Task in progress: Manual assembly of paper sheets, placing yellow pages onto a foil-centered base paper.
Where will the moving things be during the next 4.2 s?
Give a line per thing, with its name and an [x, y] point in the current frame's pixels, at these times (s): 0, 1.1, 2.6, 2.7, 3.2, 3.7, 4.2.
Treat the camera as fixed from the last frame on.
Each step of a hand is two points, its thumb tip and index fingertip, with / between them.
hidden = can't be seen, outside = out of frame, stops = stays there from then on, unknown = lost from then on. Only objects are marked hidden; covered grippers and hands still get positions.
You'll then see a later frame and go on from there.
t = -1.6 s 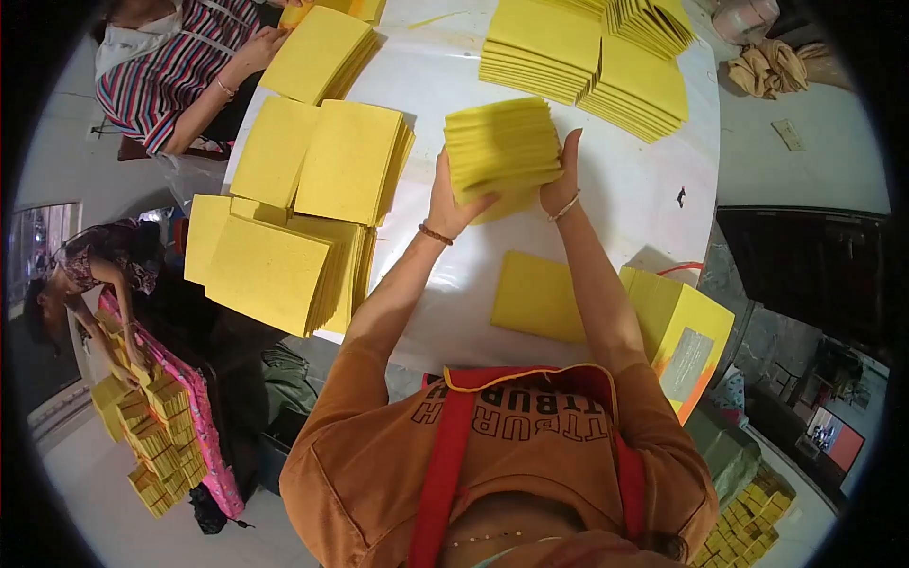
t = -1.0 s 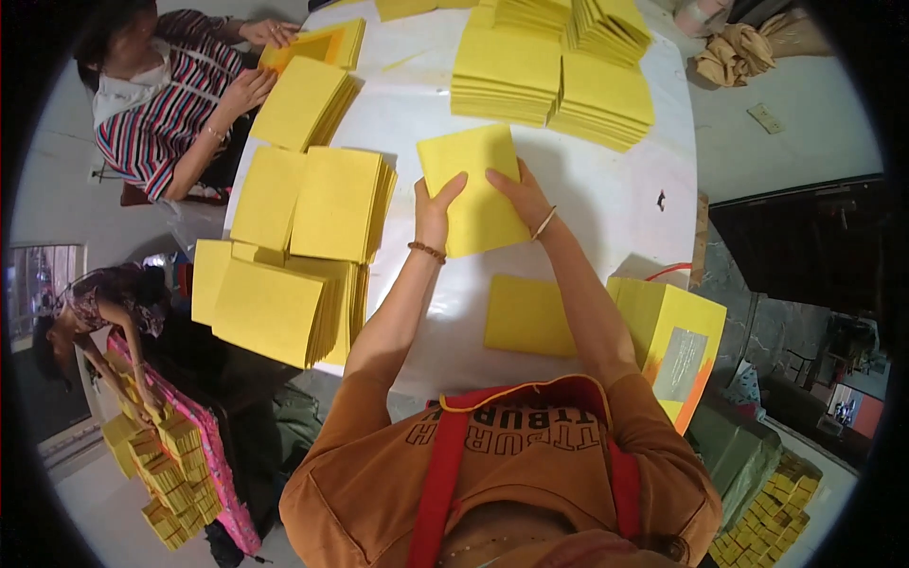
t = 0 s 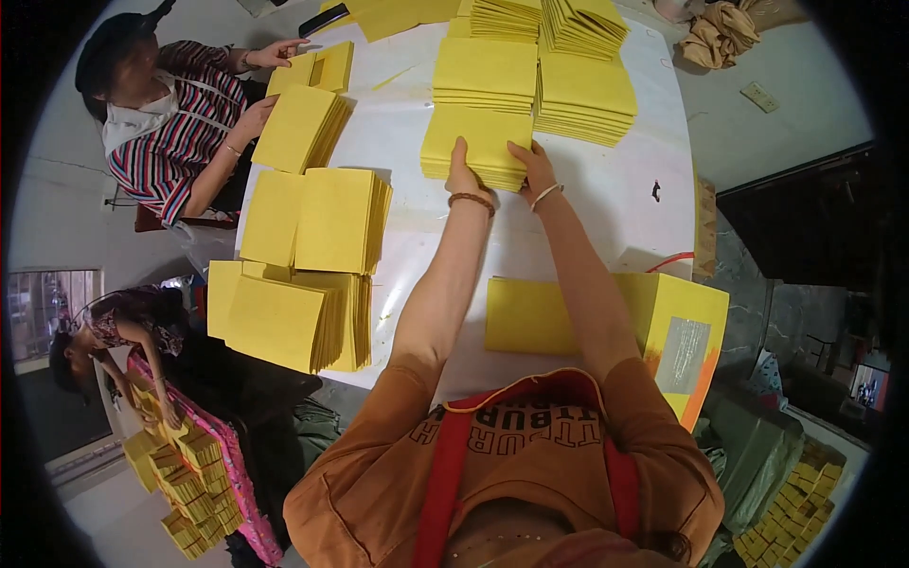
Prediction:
left hand: [457, 140]/[461, 142] [446, 148]/[430, 155] [562, 281]/[565, 261] [567, 292]/[570, 273] [592, 321]/[600, 305] [602, 333]/[598, 306] [535, 313]/[559, 295]
right hand: [509, 140]/[514, 135] [521, 145]/[523, 135] [763, 289]/[747, 259] [763, 300]/[747, 271] unknown

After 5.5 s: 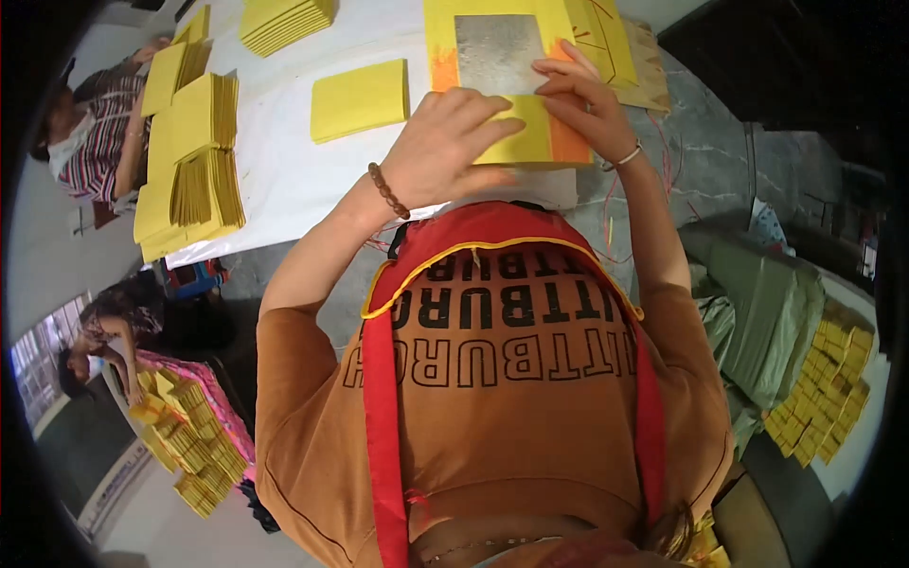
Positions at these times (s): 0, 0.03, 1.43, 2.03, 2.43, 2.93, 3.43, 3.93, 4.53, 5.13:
foil-centered yellow paper sheets: [504, 71] [505, 72] [506, 61] [507, 87] [508, 74] [501, 69] [504, 73] [499, 69] [506, 63] [363, 96]
left hand: [498, 150]/[506, 106] [507, 169]/[522, 126] [506, 112]/[504, 117] [441, 113]/[481, 92] [454, 101]/[443, 105] [462, 86]/[424, 39] [480, 88]/[482, 34] [520, 169]/[536, 100] [509, 106]/[526, 57] [362, 123]/[374, 84]
right hand: [551, 102]/[545, 92] [550, 102]/[545, 94] [558, 121]/[540, 108] [576, 121]/[551, 99] [557, 118]/[548, 100] [556, 86]/[563, 57] [560, 78]/[569, 54] [551, 124]/[566, 80] [594, 112]/[595, 75] [562, 137]/[559, 97]

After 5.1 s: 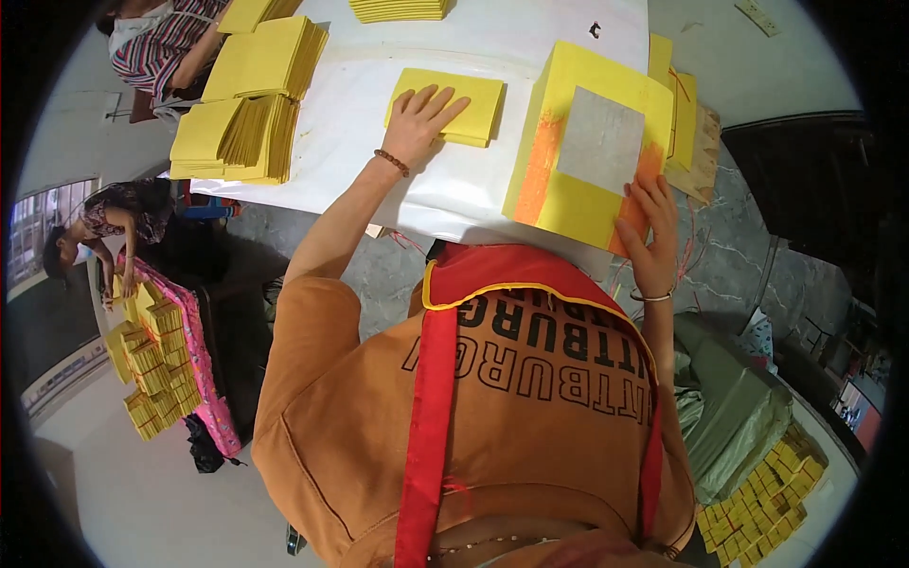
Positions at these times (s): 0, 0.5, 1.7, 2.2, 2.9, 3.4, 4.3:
foil-centered yellow paper sheets: [598, 145] [598, 145] [595, 145] [601, 141] [609, 114] [601, 108] [609, 109]
left hand: [437, 129]/[464, 98] [461, 146]/[466, 110] [570, 207]/[565, 201] [562, 208]/[565, 192] [554, 109]/[545, 116] [556, 101]/[549, 98] [592, 180]/[616, 132]

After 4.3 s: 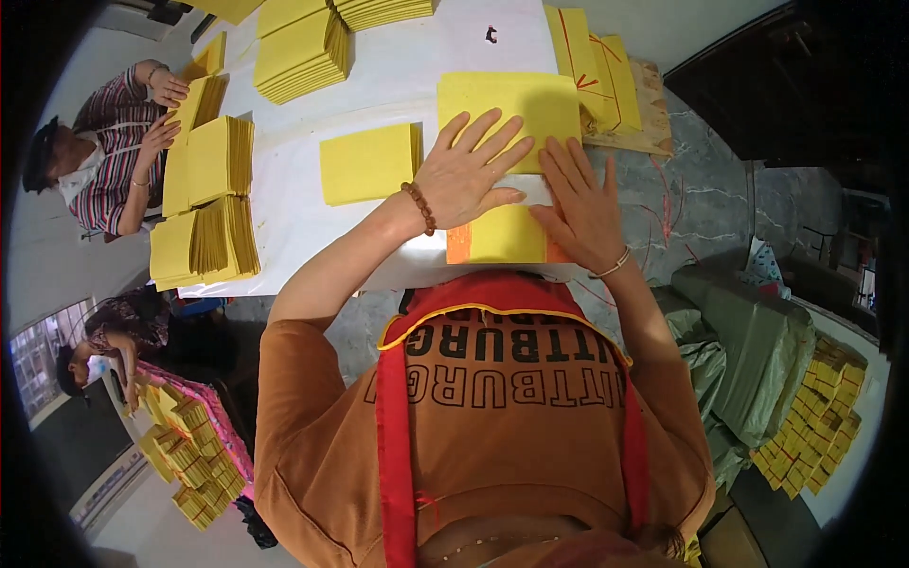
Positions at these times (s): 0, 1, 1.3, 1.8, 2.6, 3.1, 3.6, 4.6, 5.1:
foil-centered yellow paper sheets: [508, 124] [366, 164] [375, 165] [364, 165] stops
left hand: [519, 196]/[528, 140] [356, 180]/[371, 151] [379, 197]/[385, 164] [392, 184]/[407, 144] [521, 240]/[516, 232] [511, 231]/[507, 225] [465, 221]/[485, 179] [464, 176]/[462, 180] [460, 175]/[454, 157]
right hand: [535, 205]/[542, 157] [560, 203]/[559, 155] [559, 205]/[554, 162] [546, 205]/[545, 190] [550, 196]/[542, 195] [583, 195]/[559, 175] [560, 209]/[548, 188] [560, 185]/[569, 157] [556, 179]/[561, 156]

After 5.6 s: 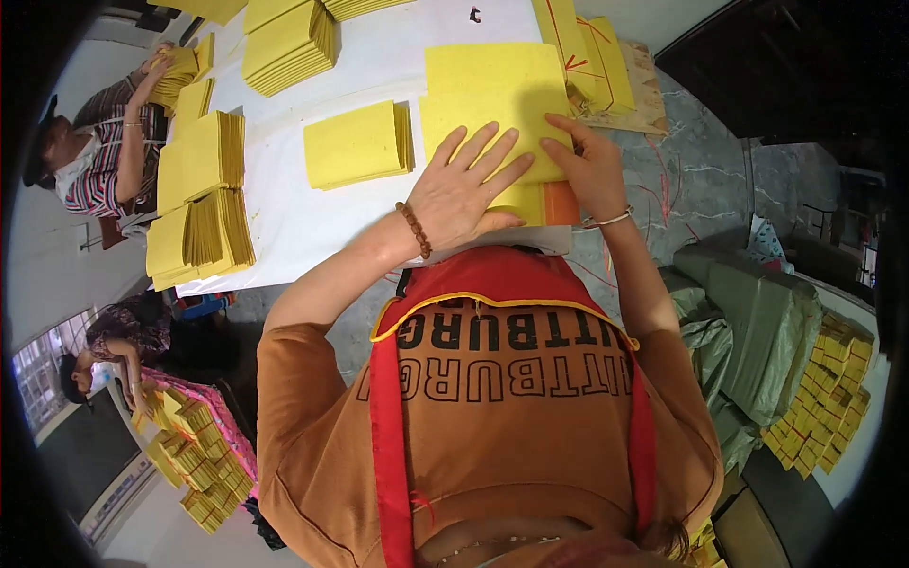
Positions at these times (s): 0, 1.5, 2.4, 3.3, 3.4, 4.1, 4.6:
foil-centered yellow paper sheets: [493, 136] [360, 140] [357, 142] [348, 142] stops
left hand: [516, 220]/[529, 156] [353, 158]/[362, 127] [361, 176]/[379, 129] [506, 198]/[506, 191] [504, 197]/[505, 190] [492, 177]/[492, 177] [440, 160]/[473, 138]
right hand: [547, 143]/[551, 122] [593, 146]/[568, 132] [560, 161]/[556, 145] [557, 157]/[549, 146] [557, 157]/[549, 146] [564, 171]/[544, 160] [556, 163]/[549, 142]

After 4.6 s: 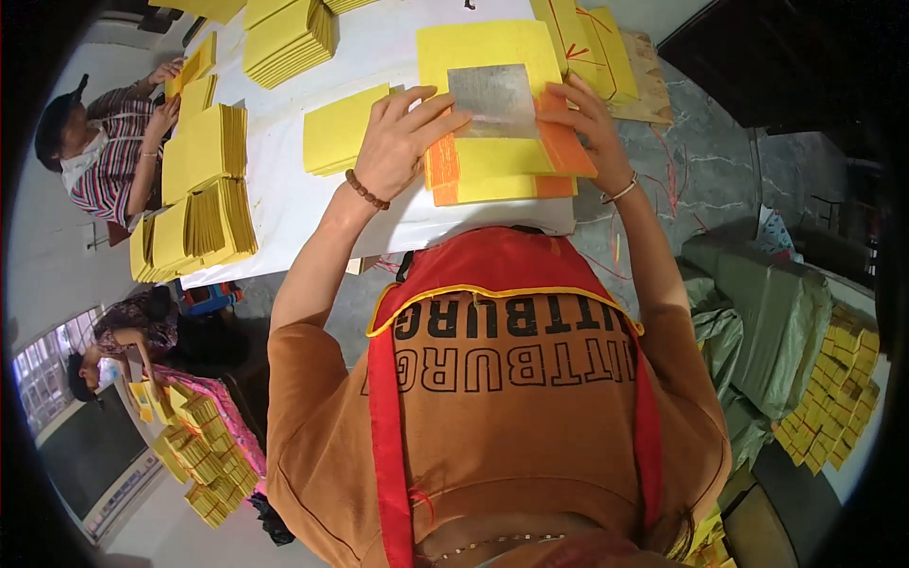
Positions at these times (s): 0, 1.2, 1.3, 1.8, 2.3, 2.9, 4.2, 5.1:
foil-centered yellow paper sheets: [496, 105] [488, 106] [489, 106] [483, 112] [486, 106] [346, 114] [343, 124] [343, 124]
left hand: [432, 136]/[464, 114] [438, 122]/[422, 94] [426, 104]/[395, 63] [500, 141]/[503, 98] [505, 154]/[506, 97] [336, 132]/[351, 100] [422, 155]/[435, 110] [493, 184]/[494, 170]
right hand: [552, 137]/[543, 116] [539, 120]/[541, 92] [541, 119]/[545, 91] [541, 134]/[546, 108] [563, 148]/[542, 124] [598, 123]/[573, 105] [549, 145]/[548, 125] [560, 134]/[546, 127]

